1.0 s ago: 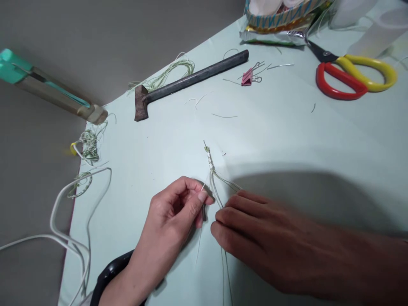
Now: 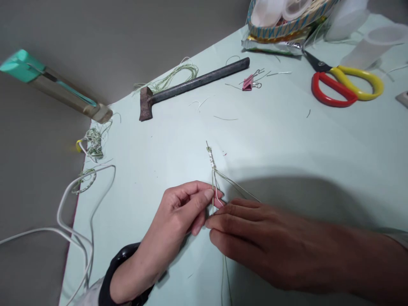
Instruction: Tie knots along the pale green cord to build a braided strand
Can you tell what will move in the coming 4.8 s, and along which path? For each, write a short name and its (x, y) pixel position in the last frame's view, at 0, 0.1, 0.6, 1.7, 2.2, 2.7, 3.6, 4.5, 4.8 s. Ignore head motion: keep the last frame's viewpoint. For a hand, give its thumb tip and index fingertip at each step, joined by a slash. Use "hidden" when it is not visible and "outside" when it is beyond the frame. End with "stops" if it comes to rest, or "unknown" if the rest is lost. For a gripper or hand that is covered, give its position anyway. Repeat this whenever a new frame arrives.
pale green and white braided cord: (214, 177) (214, 177) (213, 177) (212, 174) (213, 173) (214, 177) (211, 183) stops
left hand: (218, 187)/(224, 202) (221, 189)/(223, 203) (221, 190)/(219, 202) (211, 183)/(212, 194) (208, 187)/(212, 192) (218, 193)/(222, 203) (217, 189)/(215, 204) (215, 187)/(211, 208) (215, 188)/(209, 208)
right hand: (225, 237)/(220, 244) (227, 240)/(221, 247) (226, 198)/(231, 208) (246, 201)/(246, 213) (250, 212)/(253, 228) (249, 206)/(242, 221) (220, 180)/(225, 189) (215, 181)/(216, 191) (212, 180)/(220, 187)

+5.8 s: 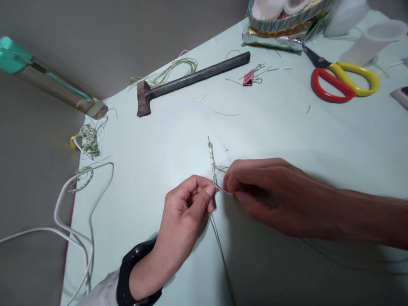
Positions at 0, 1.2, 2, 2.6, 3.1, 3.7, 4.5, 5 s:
left hand: (217, 184)/(216, 199) (213, 185)/(217, 190) (216, 185)/(217, 193) (217, 182)/(214, 203) (215, 185)/(213, 202) (217, 185)/(214, 203) (218, 184)/(212, 202) (219, 182)/(210, 199)
right hand: (244, 192)/(236, 202) (235, 132)/(239, 143) (245, 122)/(244, 133) (228, 191)/(226, 204) (223, 203)/(210, 211) (237, 196)/(222, 199) (230, 187)/(228, 193) (224, 178)/(222, 192)

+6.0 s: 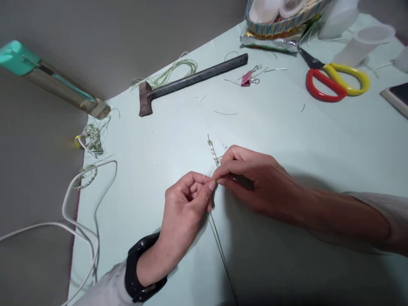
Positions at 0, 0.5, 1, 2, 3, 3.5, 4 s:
pale green and white braided cord: (217, 167) (216, 168) (216, 169) (216, 166) (217, 166) (221, 163) (222, 158)
left hand: (217, 180)/(213, 191) (216, 182)/(214, 187) (218, 184)/(214, 190) (217, 186)/(215, 198) (214, 188)/(213, 202) (214, 172)/(215, 170) (223, 161)/(229, 166)
right hand: (225, 176)/(214, 182) (220, 176)/(216, 184) (230, 178)/(226, 186) (257, 173)/(268, 184) (262, 136)/(264, 143) (257, 181)/(273, 194) (255, 203)/(271, 217)

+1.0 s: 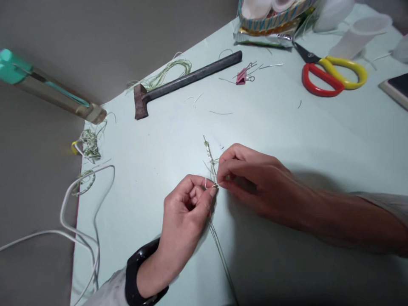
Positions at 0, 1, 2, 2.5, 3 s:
pale green and white braided cord: (213, 170) (213, 167) (214, 167) (217, 164) (219, 159)
left hand: (216, 185)/(212, 192) (215, 187)/(213, 200) (211, 190)/(211, 205) (211, 174)/(212, 172) (220, 162)/(226, 167)
right hand: (228, 179)/(224, 188) (255, 173)/(266, 184) (259, 134)/(261, 141) (255, 182)/(271, 194) (254, 204)/(270, 218)

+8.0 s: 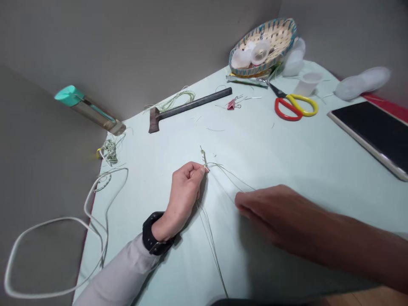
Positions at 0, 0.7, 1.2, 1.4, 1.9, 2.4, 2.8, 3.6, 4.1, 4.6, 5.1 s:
pale green and white braided cord: (207, 167) (209, 179) (208, 175) (207, 172) (207, 167) (208, 167) stops
left hand: (207, 166)/(208, 173) (213, 222)/(210, 230) (241, 259)/(239, 217) (242, 279)/(245, 236) (203, 168)/(203, 166) (203, 167)/(206, 171) (207, 164)/(205, 168) (212, 163)/(211, 170) (210, 162)/(211, 171) (213, 162)/(207, 173) (213, 162)/(206, 173)
right hand: (250, 203)/(259, 214) (275, 285)/outside (258, 237)/(243, 227) (277, 251)/(248, 238) (220, 165)/(219, 165) (220, 165)/(223, 172) (225, 162)/(225, 170) (227, 164)/(227, 171) (225, 171)/(222, 179) (227, 169)/(225, 178) (232, 162)/(227, 169)

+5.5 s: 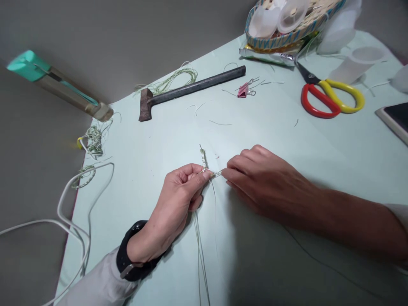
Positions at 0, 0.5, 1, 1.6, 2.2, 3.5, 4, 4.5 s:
right hand: (238, 176)/(236, 186) (233, 178)/(236, 188) (238, 180)/(241, 184) (243, 191)/(235, 199) (278, 229)/(245, 257) (215, 178)/(217, 181) (219, 171)/(220, 175) (220, 175)/(219, 179)

